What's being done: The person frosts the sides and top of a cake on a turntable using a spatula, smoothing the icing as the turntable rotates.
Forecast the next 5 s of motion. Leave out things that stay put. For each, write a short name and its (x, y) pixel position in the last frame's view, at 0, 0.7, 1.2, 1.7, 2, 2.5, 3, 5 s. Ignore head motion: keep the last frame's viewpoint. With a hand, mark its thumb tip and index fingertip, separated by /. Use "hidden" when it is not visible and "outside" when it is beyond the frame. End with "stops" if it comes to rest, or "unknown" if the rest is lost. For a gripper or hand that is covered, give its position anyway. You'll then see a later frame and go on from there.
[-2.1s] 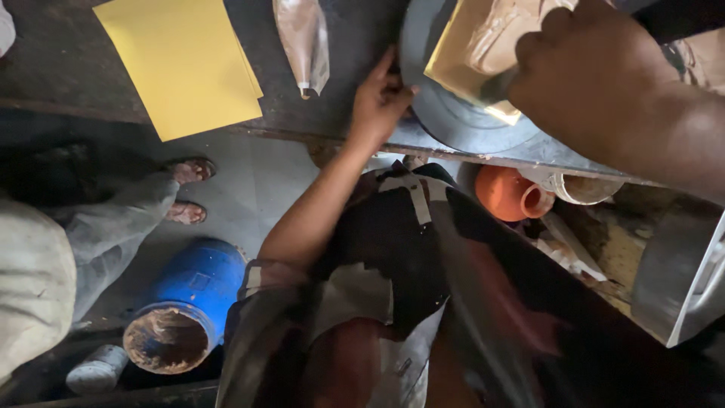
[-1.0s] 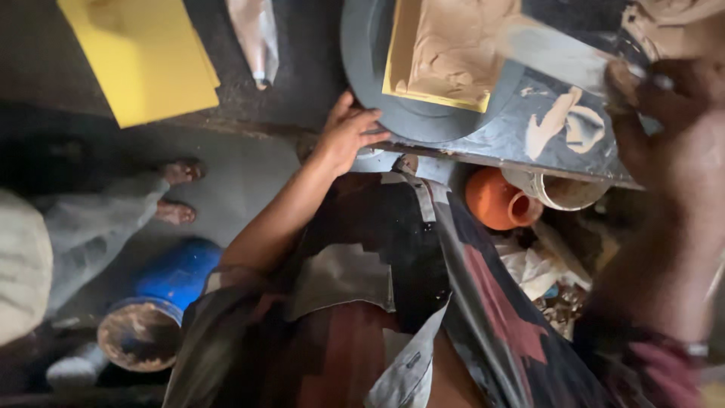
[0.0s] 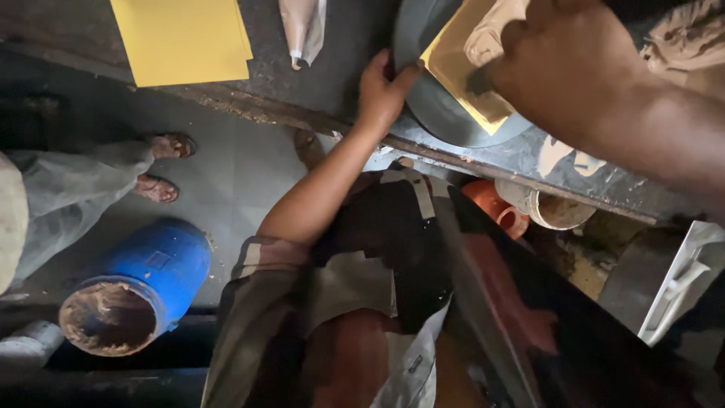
round grey turntable: (481, 59) (500, 76) (483, 55) (491, 60) (493, 65) (487, 73) (480, 65) (488, 67)
square frosted cake on yellow board: (481, 54) (511, 78) (492, 53) (488, 51) (488, 51) (492, 74) (483, 64) (495, 60)
long metal spatula with black handle: (489, 77) (516, 182) (600, 91) (486, 86) (481, 88) (599, 173) (536, 203) (644, 129)
left hand: (417, 67)/(410, 59) (413, 69)/(399, 57) (414, 112)/(386, 72) (418, 102)/(394, 63) (418, 95)/(396, 56) (405, 84)/(382, 59) (382, 75)/(367, 53) (405, 89)/(399, 76)
right hand: (539, 80)/(528, 78) (513, 209)/(522, 200) (646, 133)/(657, 121) (543, 85)/(545, 79) (535, 90)/(539, 86) (629, 152)/(633, 143) (533, 199)/(538, 195) (655, 150)/(657, 141)

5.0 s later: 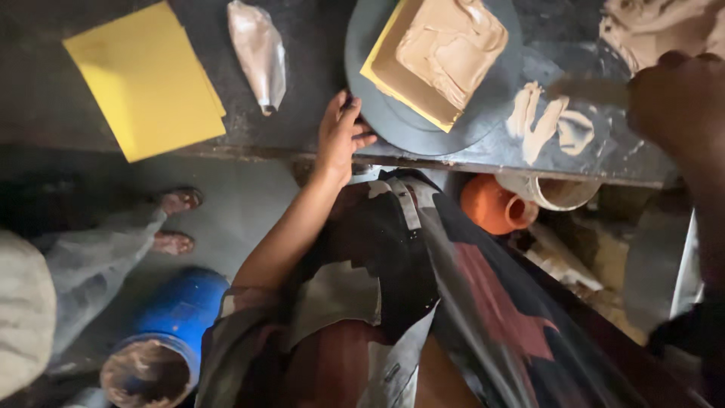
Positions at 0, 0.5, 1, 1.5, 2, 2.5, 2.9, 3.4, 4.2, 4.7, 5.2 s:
round grey turntable: (434, 65) (431, 71) (423, 63) (404, 48) (405, 49) (396, 54) (392, 53) (437, 56) stops
square frosted cake on yellow board: (439, 57) (436, 59) (423, 53) (386, 38) (390, 39) (389, 47) (389, 44) (439, 43) stops
long metal spatula with black handle: (606, 93) (527, 163) (568, 153) (553, 153) (603, 158) (560, 123) (547, 149) (596, 136) (653, 120) (691, 158) (655, 155)
left hand: (357, 101)/(353, 90) (373, 113)/(358, 96) outside (317, 63)/(296, 52) (318, 60)/(296, 50) (316, 66)/(301, 56) (313, 63)/(301, 56) (505, 168)/(500, 142) (551, 182)/(528, 180) (577, 199)/(547, 192) (557, 204)/(530, 192)
right hand: (621, 112)/(622, 103) (529, 169)/(516, 171) (557, 174)/(576, 136) (535, 172)/(545, 168) (595, 184)/(598, 185) (542, 148)/(547, 145) (561, 189)/(557, 183) (578, 156)/(575, 152) (591, 159)/(583, 141) (649, 162)/(655, 167) (597, 140)/(605, 135)

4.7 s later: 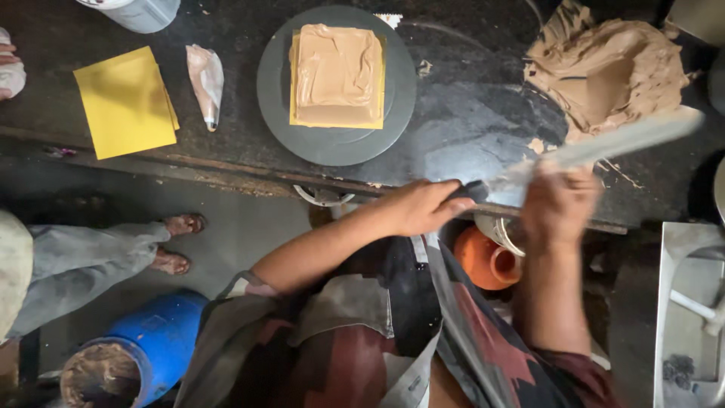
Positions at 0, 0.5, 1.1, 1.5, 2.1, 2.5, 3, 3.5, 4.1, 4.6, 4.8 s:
long metal spatula with black handle: (572, 155) (542, 153) (507, 134) (510, 126) (570, 142) (488, 143) (475, 109) (490, 101) (461, 99) (468, 65) (468, 65)
left hand: (468, 200)/(452, 198) (448, 204)/(433, 198) (452, 178)/(436, 177) (462, 174)/(445, 170) (483, 194)/(470, 202) (445, 189)/(433, 190) (429, 175)/(419, 145) (423, 166)/(421, 147) (416, 169)/(408, 148) (440, 156)/(427, 128) (460, 173)/(459, 132)
right hand: (546, 165)/(552, 170) (548, 162)/(558, 157) (498, 177)/(521, 142) (545, 191)/(519, 155) (523, 181)/(531, 179) (585, 159)/(589, 157) (531, 170)/(558, 163) (506, 195)/(563, 177) (478, 156)/(518, 123) (441, 123)/(457, 83) (424, 57)/(431, 15)

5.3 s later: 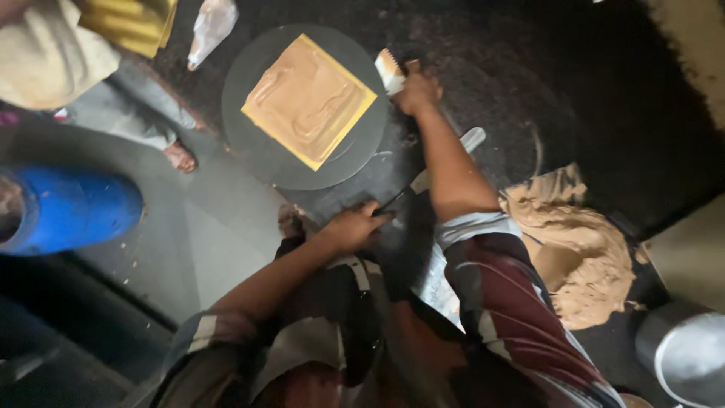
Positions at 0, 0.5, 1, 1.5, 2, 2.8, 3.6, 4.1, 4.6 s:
round grey turntable: (305, 107) (305, 107) (305, 107) (305, 107) (305, 107) (314, 68) (274, 58) stops
square frosted cake on yellow board: (307, 101) (307, 101) (307, 101) (307, 101) (307, 101) (317, 59) (276, 49) stops
long metal spatula with black handle: (428, 177) (428, 177) (428, 177) (428, 177) (428, 177) (428, 177) (401, 116) (390, 47) (390, 47)
white serrated triangular scraper: (390, 73) (418, 69) (434, 162) (345, 165) (355, 152) (394, 128) (420, 154) (434, 159) (406, 171)
left hand: (375, 233)/(392, 215) (388, 242)/(394, 211) (340, 208)/(340, 180) (300, 169)/(289, 128) (272, 104)/(246, 96) (288, 115)/(280, 106) (394, 187)/(397, 155) (374, 180)/(372, 153) (290, 176)/(272, 130)
right hand: (391, 100)/(409, 61) (417, 88)/(422, 80) (463, 166)/(471, 161) (405, 160)/(401, 152) (401, 179)/(411, 157) (438, 173)/(439, 170) (460, 199)/(461, 196) (466, 201)/(472, 196) (446, 203)/(448, 201)

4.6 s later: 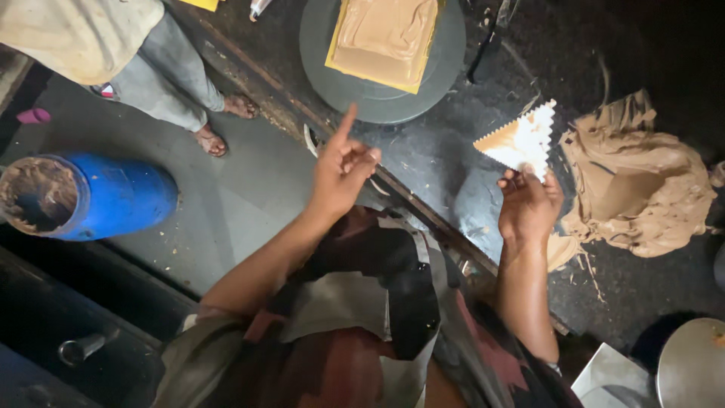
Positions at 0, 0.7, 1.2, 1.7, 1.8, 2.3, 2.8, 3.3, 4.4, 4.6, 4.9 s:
square frosted cake on yellow board: (383, 34) (383, 34) (383, 34) (383, 34) (383, 34) (383, 34) (383, 34) (374, 20) (389, 33) (387, 35) (383, 35)
white serrated triangular scraper: (522, 141) (512, 145) (513, 150) (511, 137) (514, 133) (500, 130) (503, 131) (577, 77) (461, 65) (453, 65) (444, 66)
left hand: (373, 155)/(349, 109) (253, 5)/outside (273, 19)/outside (314, 70)/outside (317, 70)/outside (357, 84)/(314, 26) (304, 68)/(274, 59) (338, 74)/(304, 49) (360, 99)/(326, 4) stops
right hand: (529, 169)/(533, 167) (514, 175)/(516, 174) (516, 178)/(518, 174) (516, 165)/(518, 163) (516, 163)/(518, 161) (505, 158)/(508, 156) (502, 172)/(502, 154) (532, 128)/(542, 112) (463, 96)/(458, 94) (451, 97)/(453, 86) (434, 101)/(442, 83)

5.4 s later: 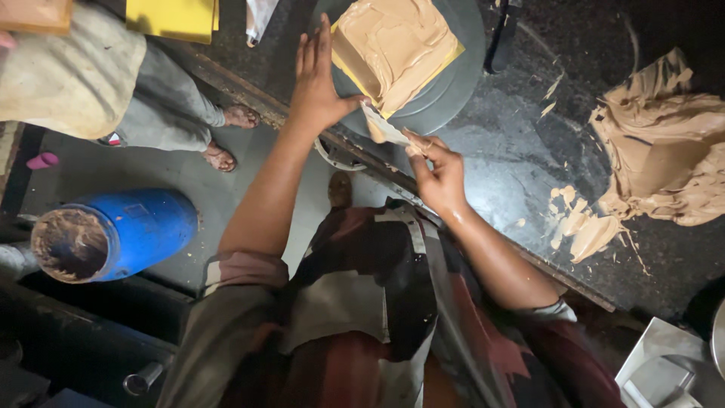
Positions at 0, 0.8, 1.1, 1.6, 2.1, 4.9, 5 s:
white serrated triangular scraper: (386, 127) (511, 118) (511, 115) (483, 143) (492, 135) (489, 134) (496, 130)
left hand: (366, 104)/(320, 17) (318, 37)/outside (396, 111)/(331, 59) (382, 126)/(331, 71) (382, 125)/(331, 66) outside outside
right hand: (414, 151)/(409, 132) (519, 144)/(520, 134) (519, 143)/(523, 125) (483, 169)/(477, 155) (502, 156)/(502, 145) (504, 158)/(503, 143) (509, 157)/(512, 142)

